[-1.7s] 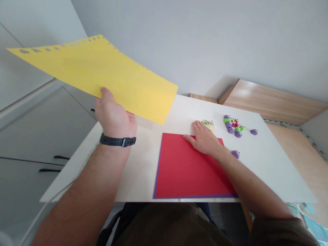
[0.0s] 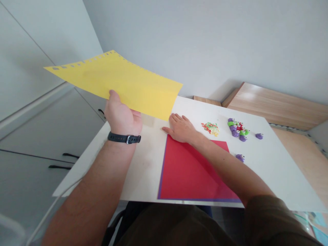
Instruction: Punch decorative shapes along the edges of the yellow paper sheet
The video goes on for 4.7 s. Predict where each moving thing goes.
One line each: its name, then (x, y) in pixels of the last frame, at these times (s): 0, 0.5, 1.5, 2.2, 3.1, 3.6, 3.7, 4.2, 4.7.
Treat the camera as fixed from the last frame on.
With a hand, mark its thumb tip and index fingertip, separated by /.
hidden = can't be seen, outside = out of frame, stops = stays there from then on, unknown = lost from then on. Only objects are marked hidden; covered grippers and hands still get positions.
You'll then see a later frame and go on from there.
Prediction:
yellow paper sheet: (122, 82) (128, 83) (138, 86) stops
bunch of colorful craft punches: (238, 129) (238, 129) (238, 129) (238, 129) (238, 126) (230, 120) (229, 119) (221, 115) (211, 111)
left hand: (114, 86)/(118, 77) (123, 87)/(125, 77) (132, 91)/(133, 80) (135, 92)/(136, 81) (136, 90)/(136, 80) (137, 91)/(138, 83) (137, 91)/(139, 83) (135, 92)/(136, 83) (133, 93)/(135, 83)
right hand: (163, 128)/(169, 117) (204, 138)/(206, 126) (207, 133)/(208, 125) (220, 136)/(225, 124) (233, 132)/(250, 123) (224, 126)/(233, 114) (223, 125)/(231, 113) (216, 121)/(221, 109) (206, 118)/(210, 105)

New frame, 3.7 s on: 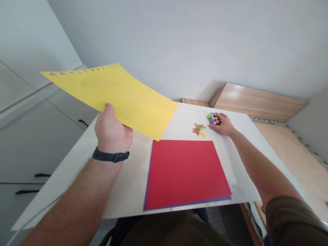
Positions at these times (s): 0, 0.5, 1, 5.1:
bunch of colorful craft punches: (214, 120) (207, 116) (196, 113) hidden
right hand: (210, 125)/(216, 113) (203, 123)/(207, 110) (193, 120)/(196, 107) (163, 125)/(161, 121)

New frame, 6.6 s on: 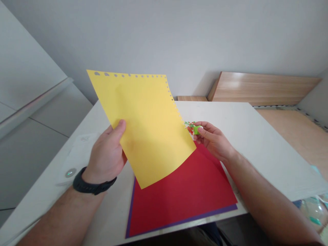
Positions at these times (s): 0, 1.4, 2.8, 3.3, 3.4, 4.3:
yellow paper sheet: (146, 123) (149, 122) (147, 120) (143, 108) (143, 108) (139, 99)
green craft punch: (196, 130) (194, 133) (191, 135) stops
left hand: (128, 120)/(133, 112) (131, 120)/(135, 112) (138, 124)/(137, 113) (137, 123)/(135, 111) (143, 127)/(139, 115) (144, 129)/(139, 116)
right hand: (199, 129)/(196, 125) (194, 133)/(191, 129) (192, 138)/(189, 131) (191, 139)/(188, 131) stops

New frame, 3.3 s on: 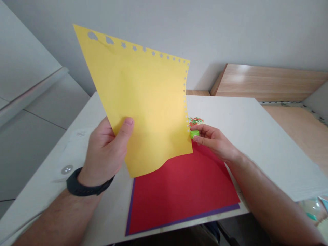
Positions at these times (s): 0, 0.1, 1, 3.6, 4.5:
yellow paper sheet: (143, 104) (143, 104) (138, 94) (134, 88) (136, 88)
left hand: (137, 121)/(135, 107) (144, 126)/(139, 111) (145, 128)/(139, 113) (146, 130)/(142, 115) (147, 131)/(144, 119)

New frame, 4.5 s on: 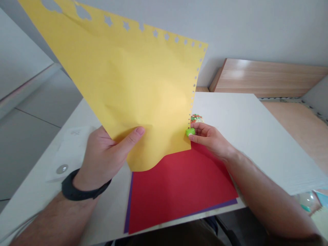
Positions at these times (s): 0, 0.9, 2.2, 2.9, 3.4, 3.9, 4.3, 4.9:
yellow paper sheet: (133, 83) hidden (131, 79) stops

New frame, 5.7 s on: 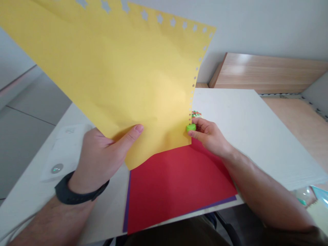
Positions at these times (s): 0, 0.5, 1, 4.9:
left hand: (142, 129)/(136, 115) (143, 128)/(137, 112) (143, 127)/(134, 109) (144, 127)/(137, 109)

